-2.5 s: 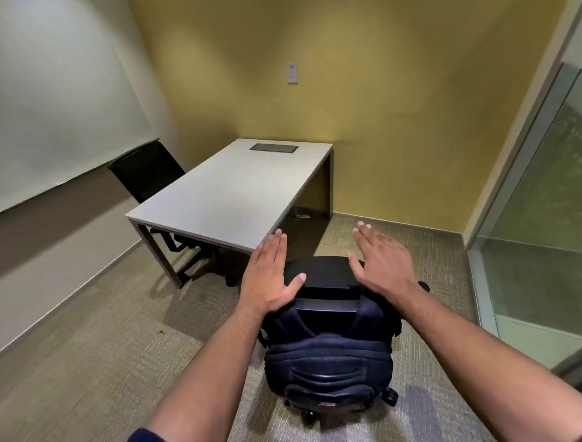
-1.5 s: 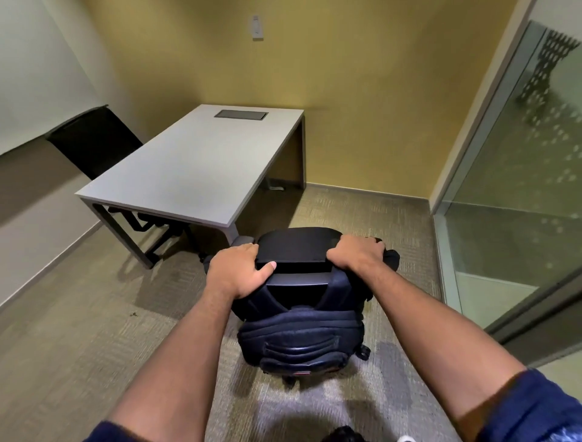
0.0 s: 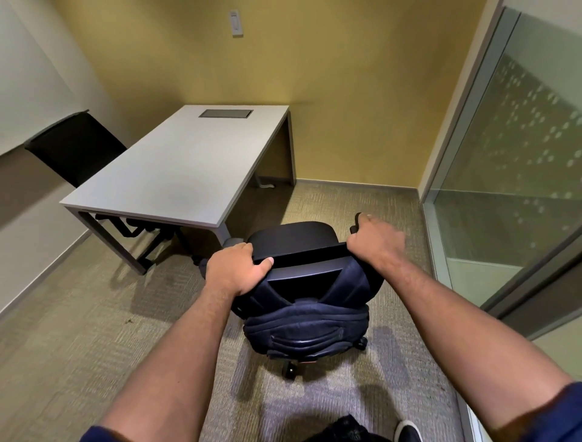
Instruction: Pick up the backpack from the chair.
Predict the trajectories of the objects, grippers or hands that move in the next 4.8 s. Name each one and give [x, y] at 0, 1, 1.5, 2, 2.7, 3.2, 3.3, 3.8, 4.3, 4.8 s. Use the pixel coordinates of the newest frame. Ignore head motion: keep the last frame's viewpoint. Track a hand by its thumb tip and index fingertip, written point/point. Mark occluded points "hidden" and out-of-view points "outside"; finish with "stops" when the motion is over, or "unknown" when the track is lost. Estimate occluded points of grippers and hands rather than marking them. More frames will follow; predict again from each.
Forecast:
black backpack with red logo: [307, 321] [308, 321] [308, 322] [315, 322] [313, 321] [311, 319] [309, 318] [305, 325] [316, 328] [335, 353]
left hand: [271, 256]/[249, 254] [274, 256]/[251, 256] [272, 256]/[249, 256] [277, 256]/[255, 256] [249, 302]/[260, 253] [233, 294]/[248, 265] [228, 288]/[240, 261] [229, 296]/[222, 270] [247, 287]/[261, 269] [284, 310]/[300, 293]
right hand: [360, 236]/[362, 221] [358, 219]/[368, 212] [358, 226]/[378, 241] [381, 221]/[398, 235] [375, 220]/[392, 224] [376, 219]/[389, 228] [376, 217]/[388, 227] [366, 219]/[378, 232] [399, 224]/[406, 230] [424, 241]/[429, 249]

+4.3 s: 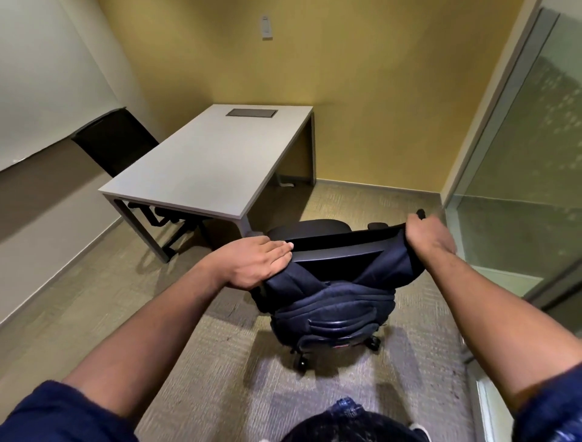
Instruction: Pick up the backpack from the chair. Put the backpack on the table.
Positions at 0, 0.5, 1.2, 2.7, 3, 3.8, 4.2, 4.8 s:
black backpack with red logo: [333, 308] [349, 332] [389, 383] [504, 292] [520, 246] [468, 168] [439, 145] [416, 110]
left hand: [270, 266]/[283, 251] [303, 288]/[319, 275] [399, 286]/[405, 274] [506, 189]/[502, 180] [483, 177]/[498, 151] [469, 132]/[450, 110] [444, 122]/[441, 97] [401, 94]/[401, 89]
right hand: [418, 218]/[426, 225] [443, 235]/[448, 244] [452, 290]/[474, 282] [510, 273]/[514, 268] [497, 216]/[506, 210] [473, 121]/[481, 120] [447, 102]/[453, 101] [412, 91]/[409, 87]

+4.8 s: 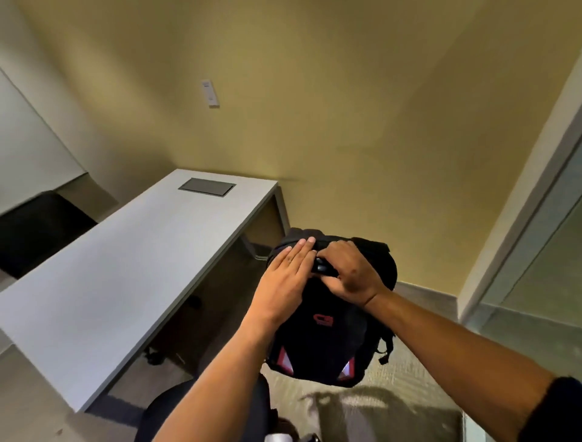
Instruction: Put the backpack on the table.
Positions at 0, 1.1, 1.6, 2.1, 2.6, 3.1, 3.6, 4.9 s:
black backpack with red logo: [327, 312] [305, 229] [262, 179] [226, 149] [210, 161] [206, 163] [213, 168] [229, 153]
left hand: [297, 279]/[310, 255] [277, 173]/[279, 160] [232, 140]/[234, 133] [196, 114]/[196, 106] [191, 129]/[185, 121] [191, 122]/[188, 115] [190, 120]/[182, 120] [218, 113]/[211, 110]
right hand: [322, 271]/[321, 259] [308, 181]/[308, 172] [262, 140]/[260, 130] [221, 115]/[220, 99] [205, 131]/[199, 116] [200, 128]/[192, 115] [196, 123]/[190, 118] [221, 121]/[221, 109]

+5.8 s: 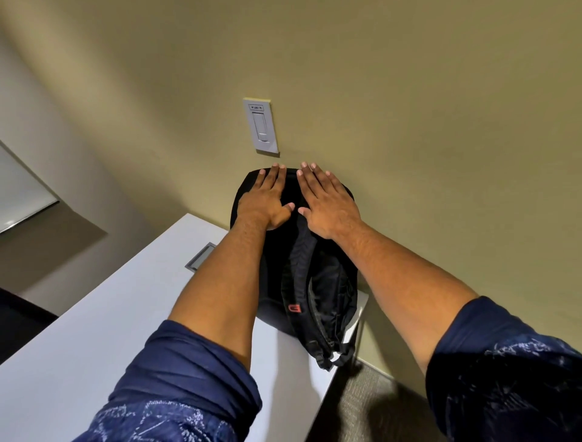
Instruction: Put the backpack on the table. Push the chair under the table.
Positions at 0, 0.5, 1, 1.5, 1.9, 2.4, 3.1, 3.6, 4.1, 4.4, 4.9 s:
left hand: [292, 203]/[281, 166] [263, 248]/[248, 216] [220, 340]/[201, 308] [208, 400]/[191, 363] outside/[211, 407] outside outside unknown
right hand: [300, 204]/[305, 167] [282, 241]/[281, 209] [247, 331]/[250, 297] [244, 374]/[247, 337] [303, 403]/[305, 356] outside outside outside unknown

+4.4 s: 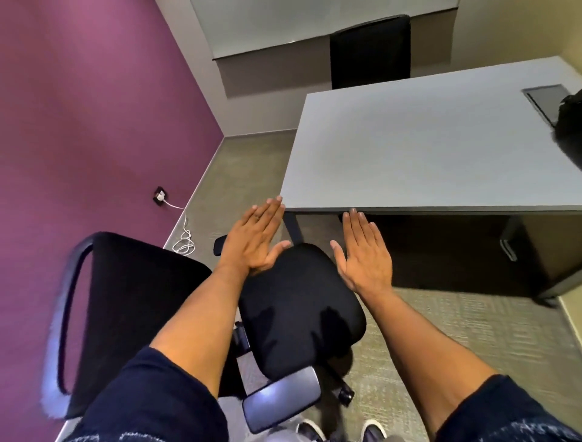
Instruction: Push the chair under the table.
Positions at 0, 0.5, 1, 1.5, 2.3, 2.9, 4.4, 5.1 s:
black wheeled office chair: [246, 324] [246, 324] [246, 324] [251, 327] [251, 321] [254, 323] [256, 322] [279, 334]
left hand: [287, 239]/[278, 205] [220, 229]/[216, 196] [125, 249]/[134, 216] [110, 250]/[118, 232] [126, 252]/[139, 238] [112, 283]/[139, 259] [35, 344]/[84, 305] [64, 367]/[115, 324]
right hand: [335, 243]/[353, 215] [270, 246]/[286, 217] [167, 264]/[180, 234] [68, 299]/[101, 254] [62, 312]/[118, 276] [35, 328]/[106, 289] [46, 344]/[113, 333] [75, 362]/[139, 350]

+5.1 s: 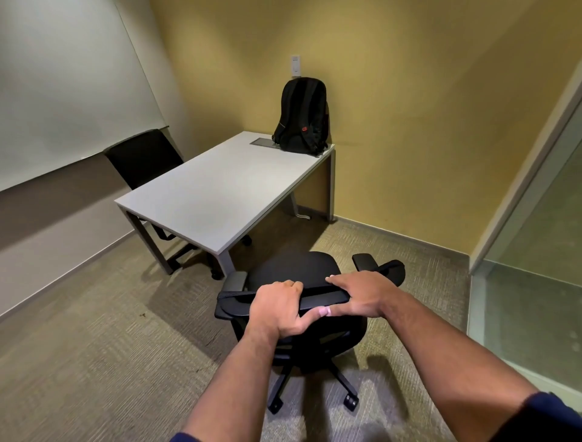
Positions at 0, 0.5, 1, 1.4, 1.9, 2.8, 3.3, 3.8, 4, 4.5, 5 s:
black wheeled office chair: [307, 314] [326, 284] [343, 253] [350, 224] [347, 197] [316, 179] [314, 174] [313, 163] stops
left hand: [327, 309]/[296, 296] [336, 257]/[300, 246] [360, 244]/[326, 234] [363, 216]/[323, 206] [355, 187]/[317, 186] [333, 176]/[302, 178] [334, 164]/[300, 173] [329, 156]/[296, 165] [327, 155]/[296, 162] [324, 147]/[296, 148] [318, 145]/[289, 144]
right hand: [323, 311]/[326, 276] [341, 248]/[342, 232] [356, 220]/[354, 205] [357, 195]/[352, 182] [346, 175]/[339, 165] [331, 158]/[322, 151] [327, 150]/[317, 144] [319, 144]/[307, 139] [316, 143]/[305, 139] [314, 139]/[303, 136] [311, 141]/[301, 134]

